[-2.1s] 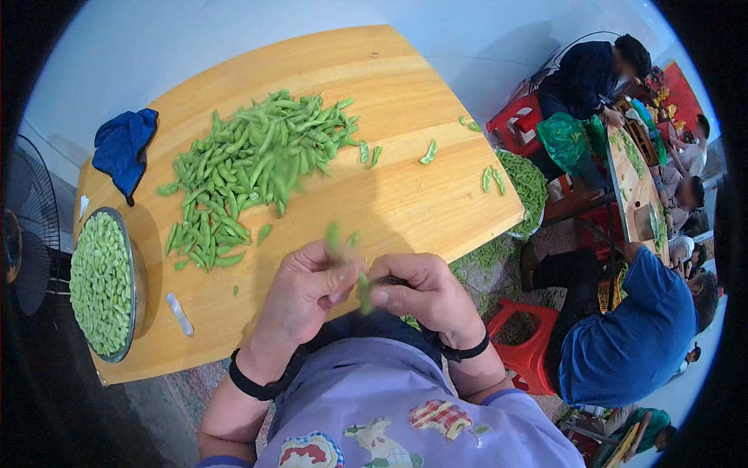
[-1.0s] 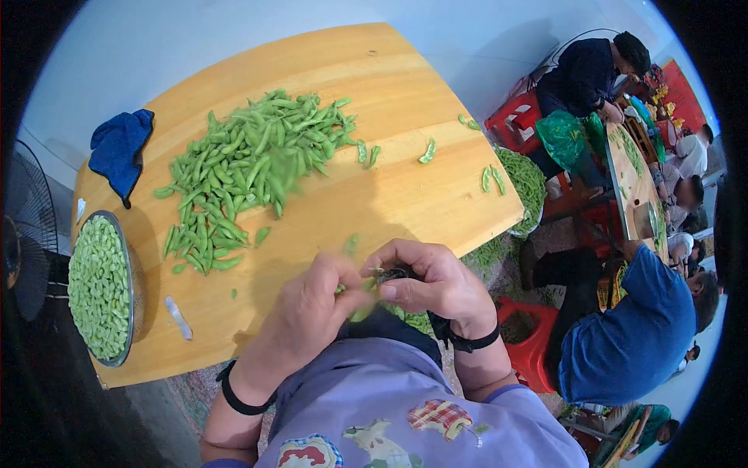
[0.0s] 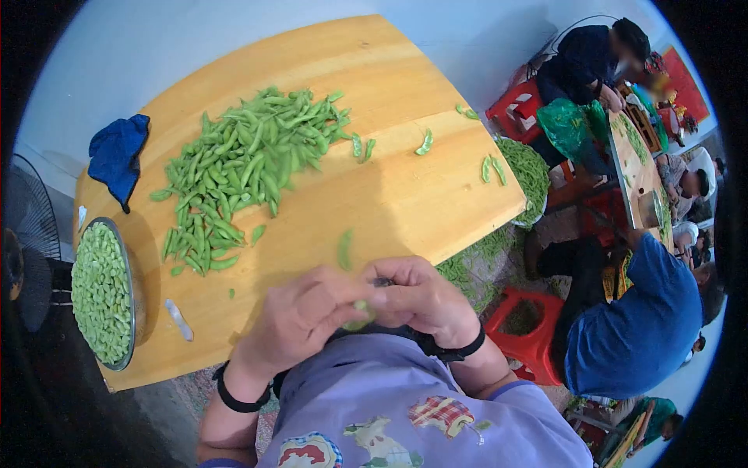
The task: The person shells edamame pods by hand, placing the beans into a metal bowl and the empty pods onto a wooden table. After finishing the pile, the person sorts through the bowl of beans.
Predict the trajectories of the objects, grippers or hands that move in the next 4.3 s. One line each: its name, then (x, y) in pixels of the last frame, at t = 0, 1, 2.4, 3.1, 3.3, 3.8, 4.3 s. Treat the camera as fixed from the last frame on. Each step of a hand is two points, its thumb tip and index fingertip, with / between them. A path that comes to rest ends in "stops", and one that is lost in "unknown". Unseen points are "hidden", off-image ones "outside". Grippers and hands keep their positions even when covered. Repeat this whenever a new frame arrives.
green edamame pod: (359, 315) (432, 180) stops
green edamame pod: hidden (265, 212) (343, 276) (352, 265) (344, 262) (412, 178) (412, 178)
small black shelling tool: (381, 283) (371, 259) (367, 291) (378, 279) (369, 282) (410, 237) (370, 230)
left hand: (366, 315)/(361, 291) (262, 237)/(256, 231) (332, 249)/(336, 265) (348, 275)/(347, 267) (342, 274)/(344, 264) (270, 193)/(277, 178) (281, 179)/(283, 178)
right hand: (372, 293)/(357, 295) (354, 266)/(359, 255) (350, 300)/(349, 283) (358, 288)/(356, 283) (354, 285)/(353, 270) (390, 243)/(403, 206) (350, 239)/(348, 221)

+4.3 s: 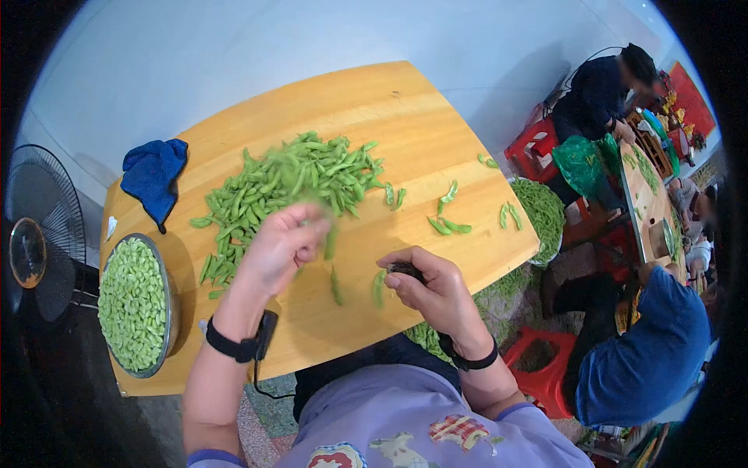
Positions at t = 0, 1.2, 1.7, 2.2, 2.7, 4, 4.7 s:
green edamame pod: (331, 240) (400, 274) (399, 285) (395, 281) (387, 285) (377, 314) (423, 260)
small black shelling tool: (404, 273) (424, 294) (424, 299) (428, 301) (415, 299) (403, 306) (452, 279)
left hand: (329, 224)/(330, 224) (392, 267)/(396, 270) (393, 274)/(398, 278) (406, 289)/(392, 297) (387, 279)/(391, 291) (370, 292)/(373, 294) (327, 298)/(337, 299)
right hand: (388, 279)/(386, 264) (405, 306)/(407, 293) (402, 309)/(403, 300) (405, 312)/(406, 304) (396, 305)/(395, 297) (386, 315)/(385, 313) (436, 282)/(440, 267)

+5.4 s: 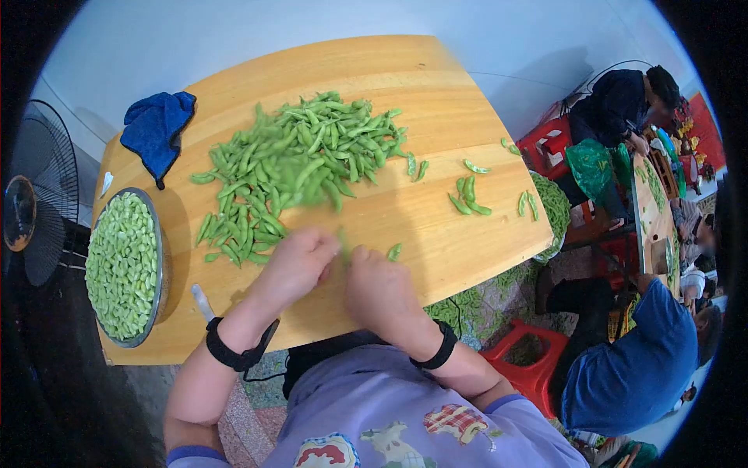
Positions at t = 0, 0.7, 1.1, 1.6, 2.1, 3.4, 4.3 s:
green edamame pod: (342, 243) (360, 265) (376, 273) (392, 300) (381, 264) (359, 265) (365, 258)
small black shelling tool: (438, 270) (393, 279) (403, 291) (422, 304) (417, 298) (386, 295) (397, 257)
left hand: (337, 243)/(334, 253) (357, 239)/(353, 246) (379, 255)/(372, 259) (384, 275)/(380, 279) (394, 283)/(379, 285) (341, 258)/(344, 259) (346, 268)/(344, 265)
right hand: (359, 273)/(363, 268) (376, 293)/(372, 277) (386, 305)/(385, 283) (401, 317)/(394, 305) (393, 303)/(398, 297) (369, 296)/(368, 292) (370, 264)/(387, 225)

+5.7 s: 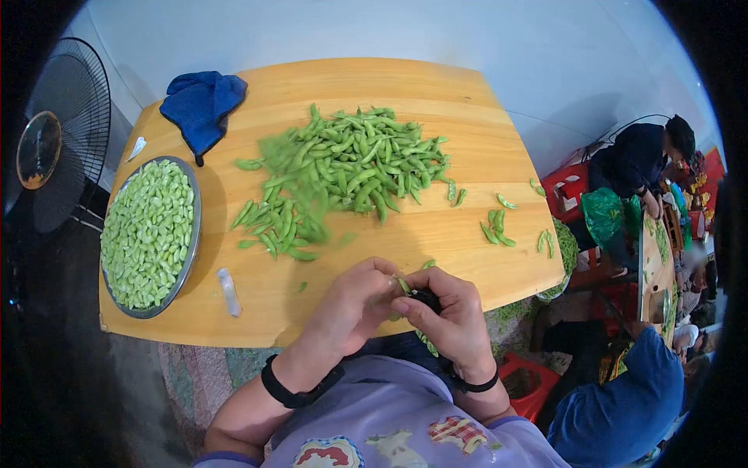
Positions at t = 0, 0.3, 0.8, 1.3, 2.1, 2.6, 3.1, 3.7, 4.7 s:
green edamame pod: (403, 285) (397, 280) (420, 237) (536, 210) hidden hidden hidden hidden hidden
green edamame pod: hidden hidden hidden hidden hidden (432, 232) (463, 264) (473, 287) (450, 257)
small black shelling tool: (424, 300) (420, 286) (457, 262) (554, 247) (473, 287) (477, 267) (478, 285) (484, 305) (474, 290)
left hand: (386, 282)/(395, 273) (383, 278)/(396, 267) (259, 246)/(261, 233) (113, 212)/(119, 184) (387, 218)/(388, 215) (429, 206)/(435, 209) (470, 235)/(473, 235) (479, 261)/(485, 261) (448, 269)/(457, 263)
right hand: (395, 303)/(402, 287) (395, 288)/(396, 278) (439, 260)/(437, 256) (545, 238)/(553, 221) (461, 287)/(466, 283) (460, 272)/(458, 260) (458, 293)/(459, 277) (466, 313)/(471, 305) (454, 290)/(456, 283)

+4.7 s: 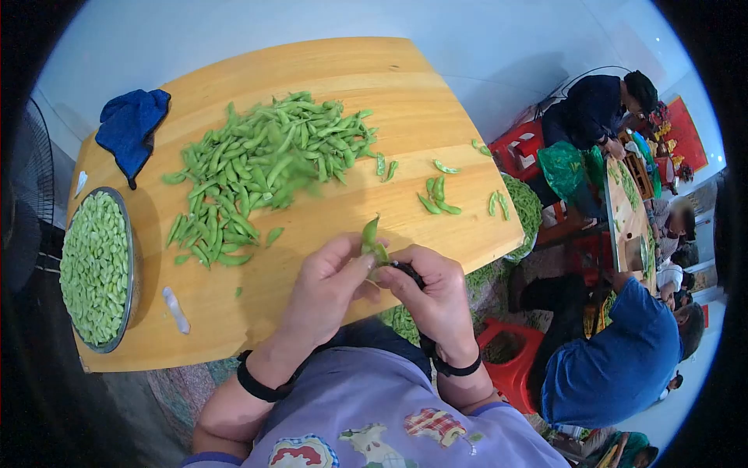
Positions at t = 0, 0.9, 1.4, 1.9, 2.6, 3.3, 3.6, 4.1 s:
green edamame pod: (372, 240) (353, 265) (378, 269) (361, 313) (365, 258) (355, 290) (359, 261) (360, 266)
small black shelling tool: (407, 273) (417, 290) (430, 278) (397, 293) (386, 271) (386, 275) (393, 270) (387, 281)
left hand: (371, 254)/(381, 246) (368, 261)/(373, 264) (331, 267)/(339, 256) (336, 321)/(350, 296) (348, 274)/(343, 275) (337, 296)/(350, 316) (345, 280)/(343, 276) (338, 289)/(340, 273)
right hand: (383, 276)/(385, 268) (400, 294)/(399, 284) (421, 295)/(416, 287) (381, 318)/(382, 309) (366, 282)/(366, 265) (373, 295)/(360, 283) (367, 278)/(372, 273) (365, 288)/(371, 291)

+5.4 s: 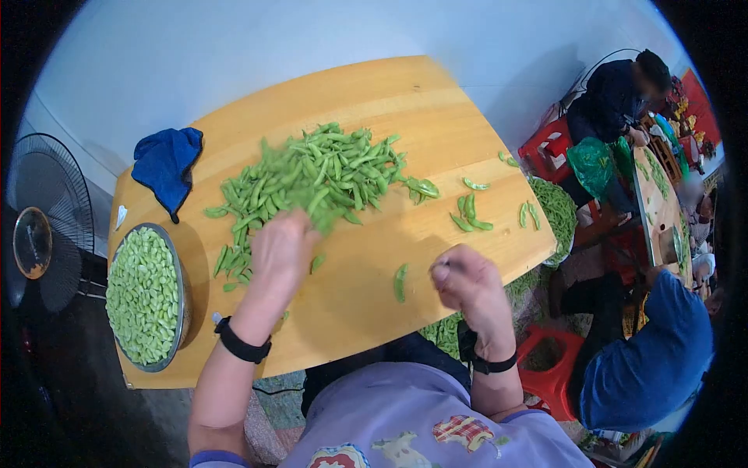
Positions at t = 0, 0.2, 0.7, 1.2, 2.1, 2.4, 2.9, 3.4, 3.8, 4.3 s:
green edamame pod: hidden hidden (374, 273) (362, 296) (386, 305) (394, 323) (385, 295) (388, 277) (402, 268) (395, 279)
small black shelling tool: (442, 271) (438, 283) (402, 282) (404, 310) (414, 314) (423, 318) (423, 317) (422, 301) (429, 294) (424, 312)
left hand: (313, 235)/(302, 229) (311, 238)/(301, 233) (365, 282)/(361, 274) (343, 269)/(348, 275) (384, 292)/(377, 298) (389, 302)/(385, 305) (397, 305)/(389, 306) (382, 281)/(391, 276) (387, 288)/(393, 293) (396, 300)/(400, 309)
right hand: (443, 265)/(441, 259) (419, 290)/(421, 285) (395, 291)/(394, 270) (391, 324)/(384, 314) (396, 328)/(396, 314) (405, 336)/(398, 326) (400, 321)/(404, 317) (398, 301)/(402, 297) (406, 295)/(413, 291) (405, 315)/(404, 301)

